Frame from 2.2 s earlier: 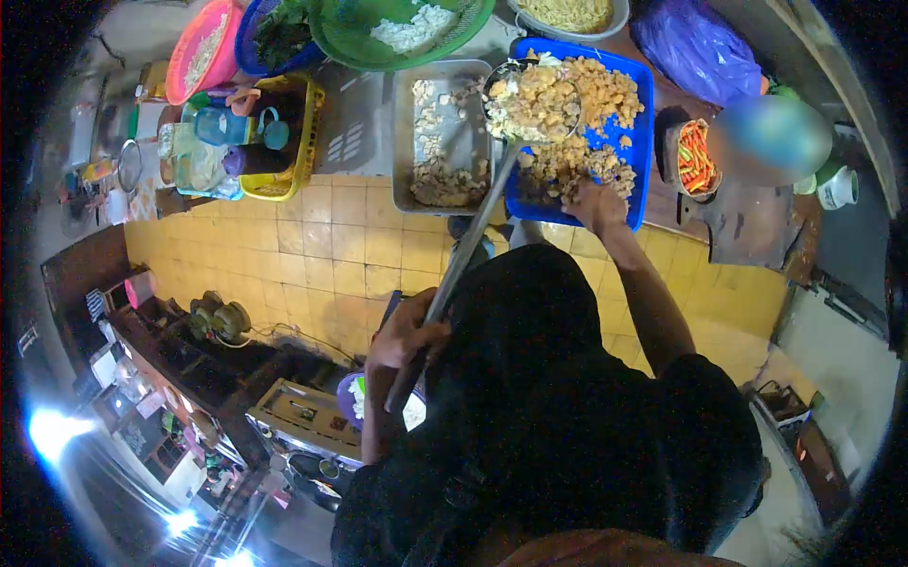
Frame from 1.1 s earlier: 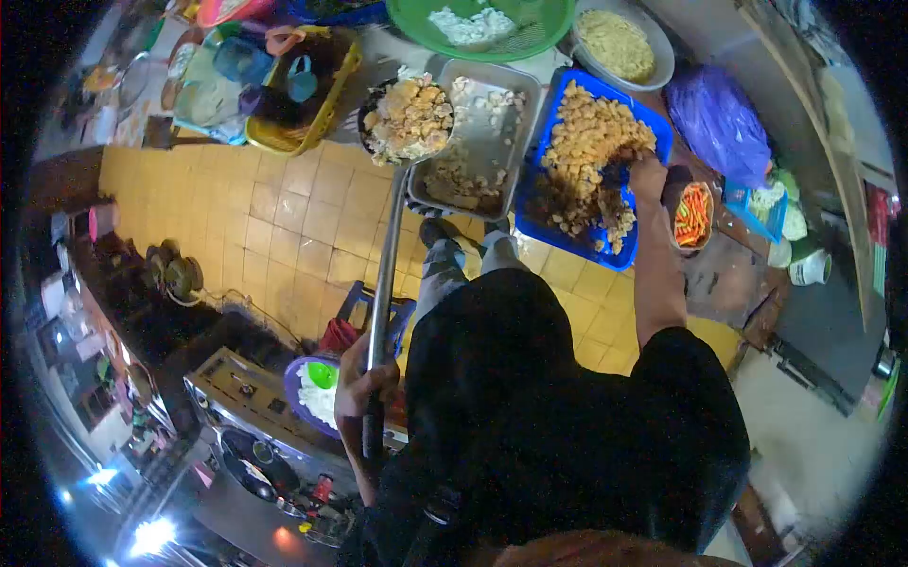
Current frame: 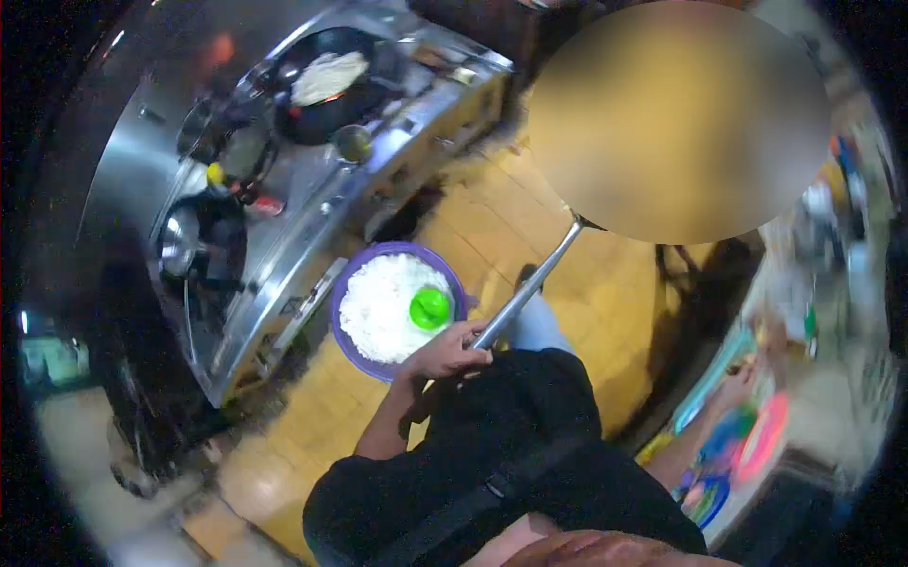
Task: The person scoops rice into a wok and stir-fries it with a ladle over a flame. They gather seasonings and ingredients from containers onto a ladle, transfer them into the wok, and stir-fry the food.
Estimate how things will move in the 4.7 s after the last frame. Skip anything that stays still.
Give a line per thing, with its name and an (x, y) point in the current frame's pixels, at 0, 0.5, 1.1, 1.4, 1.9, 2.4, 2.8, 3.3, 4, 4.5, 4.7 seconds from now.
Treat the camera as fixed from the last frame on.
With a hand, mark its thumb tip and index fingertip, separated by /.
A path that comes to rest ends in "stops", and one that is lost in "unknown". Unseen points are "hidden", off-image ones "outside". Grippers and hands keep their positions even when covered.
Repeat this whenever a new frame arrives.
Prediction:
long-handled metal ladle: (546, 266) (356, 98) (359, 56) (349, 51) (348, 37) (361, 28) (373, 37) (365, 51) (300, 16) (308, 12) (311, 11)
handful of fried meat pieces: (746, 369) (367, 22) hidden hidden hidden hidden hidden hidden hidden hidden hidden
left hand: (490, 353)/(501, 326) (393, 146)/(390, 148) (349, 75)/(363, 84) (380, 101)/(384, 112) (393, 92)/(394, 103) (367, 38)/(372, 39) (381, 56)/(386, 58) (381, 84)/(383, 86) (383, 90)/(380, 104) stops
right hand: (747, 360)/(752, 357) (399, 18)/(397, 17) (389, 73)/(390, 72) (406, 48)/(393, 40) (408, 24)/(397, 21) (418, 3)/(401, 6) (435, 16)/(418, 17) (408, 43)/(413, 52) outside outside outside

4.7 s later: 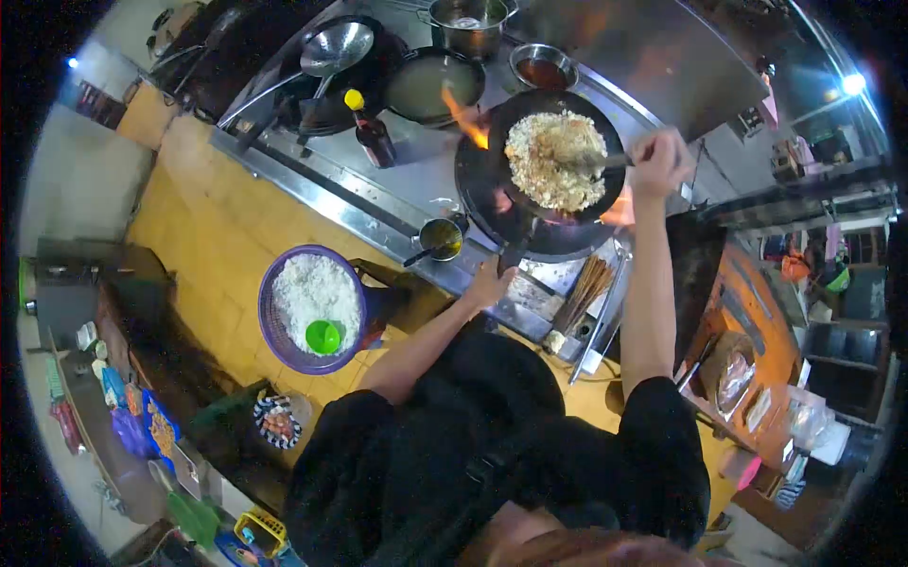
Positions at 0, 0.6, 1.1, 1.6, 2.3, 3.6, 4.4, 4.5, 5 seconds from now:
long-handled metal ladle: (603, 162) (595, 144) (578, 145) (576, 158) (583, 214) (583, 212) (574, 156) (573, 162) (589, 173)
left hand: (514, 265)/(502, 259) (517, 266)/(500, 260) (515, 267)/(505, 265) (517, 266)/(507, 264) (526, 255)/(526, 261) (527, 256)/(525, 255) (510, 268)/(496, 263) stops
right hand: (660, 134)/(648, 150) (680, 125)/(659, 132) (674, 121)/(650, 132) (653, 127)/(633, 143) (582, 252)/(578, 245) (577, 294)/(584, 288) (646, 114)/(629, 132) (653, 120)/(635, 131) (640, 142)/(629, 161)

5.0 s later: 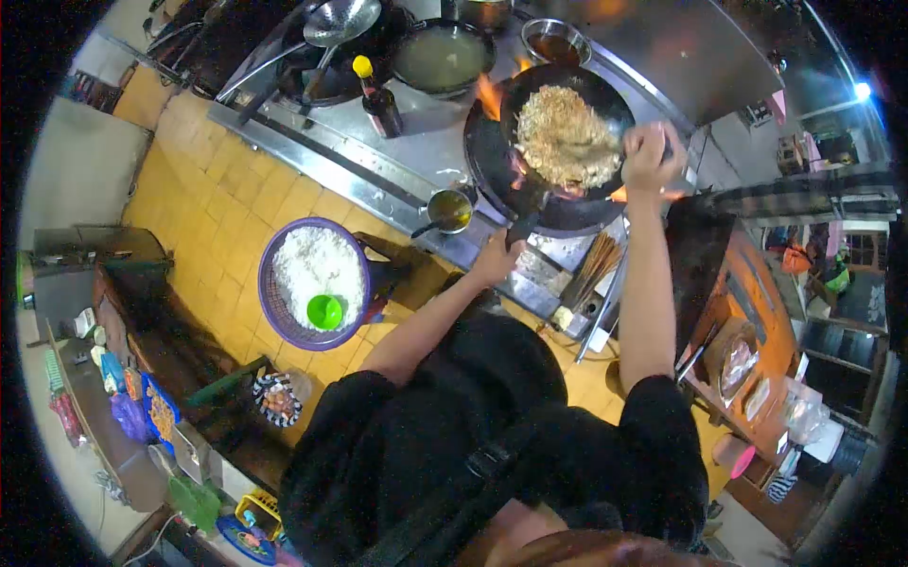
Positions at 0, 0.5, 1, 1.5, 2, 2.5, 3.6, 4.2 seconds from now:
long-handled metal ladle: (610, 147) (614, 145) (607, 137) (581, 189) (593, 231) (617, 216) (584, 229) (597, 205)
black wok with handle: (567, 132) (565, 131) (566, 131) (573, 135) (573, 178) (571, 170) (565, 173) (573, 136)
left hand: (524, 240)/(511, 238) (521, 239)/(505, 232) (524, 242)/(516, 238) (544, 229)/(544, 241) (558, 282)/(553, 291) (545, 279)/(540, 288) (560, 257)/(556, 267) (538, 234)/(536, 231)
right hand: (663, 120)/(652, 138) (684, 133)/(666, 146) (678, 139)/(659, 148) (580, 237)/(579, 227) (635, 330)/(632, 291) (630, 290)/(630, 277) (622, 327)/(622, 290) (609, 257)/(613, 247)

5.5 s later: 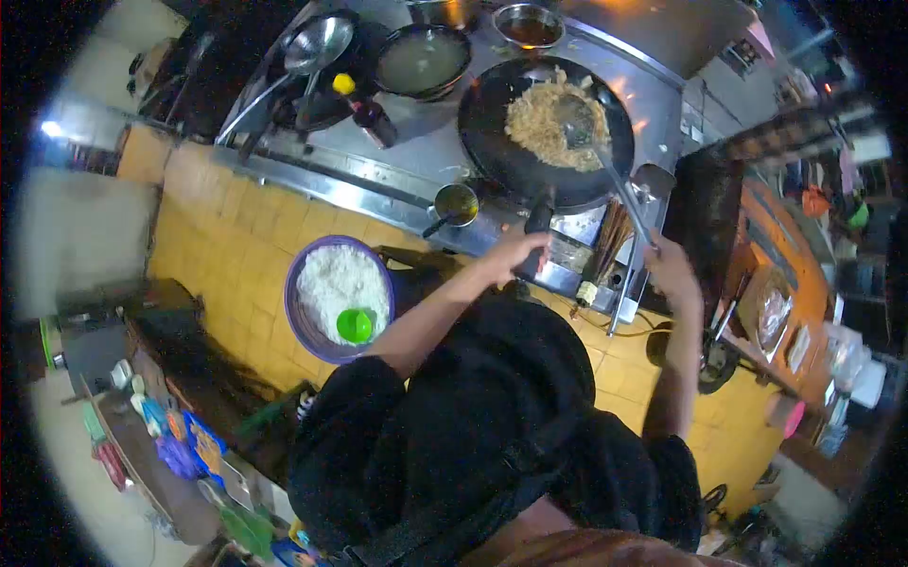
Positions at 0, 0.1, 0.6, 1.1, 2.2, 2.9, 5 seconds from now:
long-handled metal ladle: (610, 170) (580, 164) (592, 157) (581, 183) (609, 154) (591, 176) (592, 177)
black wok with handle: (548, 133) (548, 115) (530, 113) (505, 149) (554, 105) (547, 143) (549, 138)
left hand: (551, 237)/(548, 241) (545, 220)/(540, 218) (547, 211)/(539, 214) (577, 242)/(579, 240) (536, 208)/(534, 210) (578, 210)/(574, 223) (584, 205)/(580, 216)
right hand: (640, 247)/(642, 224) (611, 226)/(613, 208) (628, 205)/(626, 200) (643, 247)/(634, 211) (633, 202)/(637, 198) (650, 247)/(643, 215) (654, 253)/(649, 220)

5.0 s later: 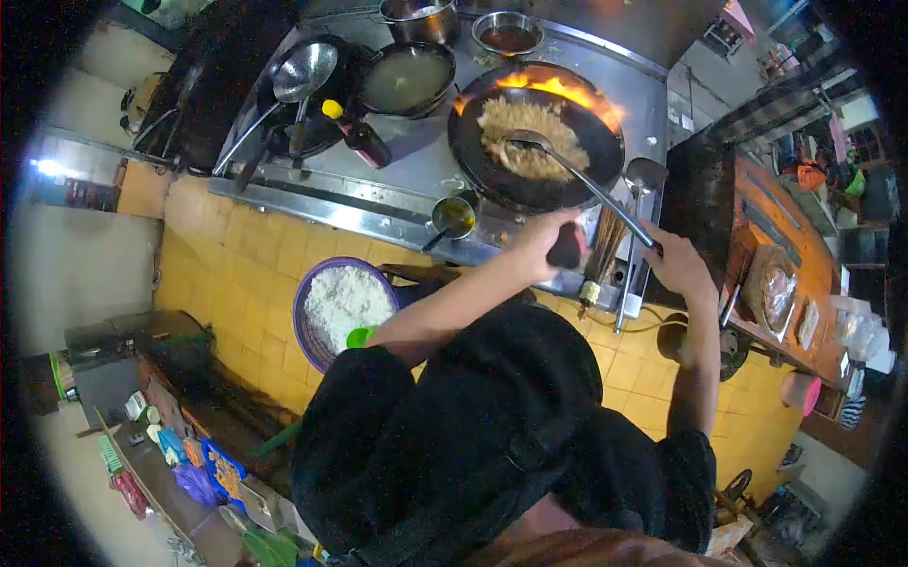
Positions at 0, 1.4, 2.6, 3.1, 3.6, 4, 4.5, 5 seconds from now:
long-handled metal ladle: (585, 180) (615, 164) (579, 203) (578, 165) (592, 162) (593, 182) (580, 208) (564, 179)
black wok with handle: (539, 146) (541, 110) (545, 146) (550, 116) (542, 111) (544, 147) (546, 148) (546, 118)
left hand: (578, 207)/(575, 219) (541, 211)/(538, 215) (567, 237)/(563, 250) (540, 221)/(539, 228) (539, 214)/(535, 216) (568, 227)/(565, 237) (557, 235)/(554, 243) (542, 221)/(540, 226)
right hand: (651, 248)/(644, 216) (596, 242)/(618, 219) (631, 286)/(633, 255) (606, 228)/(607, 215) (626, 208)/(629, 204) (651, 249)/(650, 219) (644, 292)/(633, 255) (594, 227)/(595, 220)

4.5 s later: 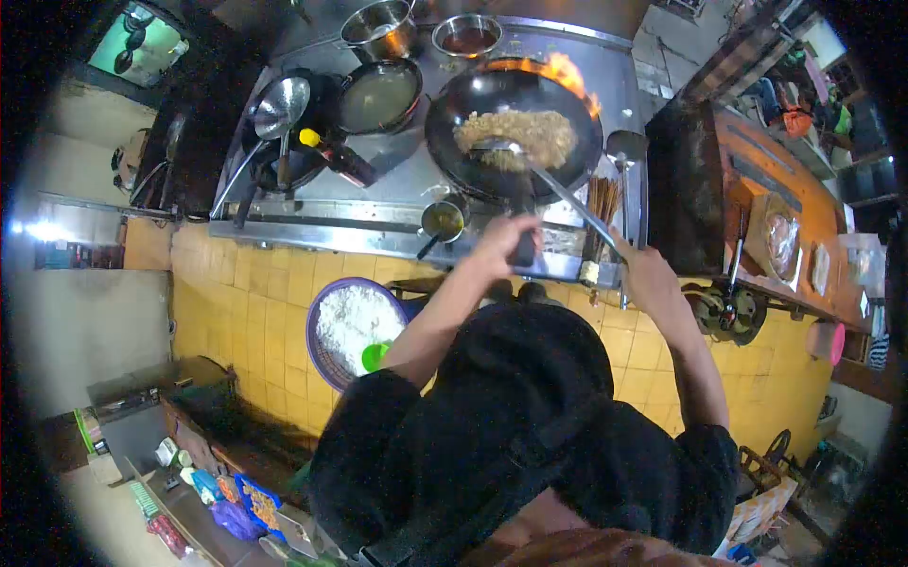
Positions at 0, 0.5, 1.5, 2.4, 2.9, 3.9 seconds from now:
long-handled metal ladle: (556, 187) (540, 164) (549, 172) (556, 129) (541, 156) (545, 176)
black wok with handle: (511, 136) (509, 108) (505, 136) (509, 107) (510, 102) (499, 127)
left hand: (538, 218)/(536, 226) (525, 209)/(523, 214) (531, 196)/(529, 206) (520, 207)/(519, 213) (519, 203)/(515, 204) (537, 243)/(537, 258)
right hand: (636, 259)/(617, 224) (578, 205)/(579, 199) (633, 240)/(619, 208) (594, 217)/(595, 182) (548, 219)/(556, 201) (607, 257)/(607, 223)

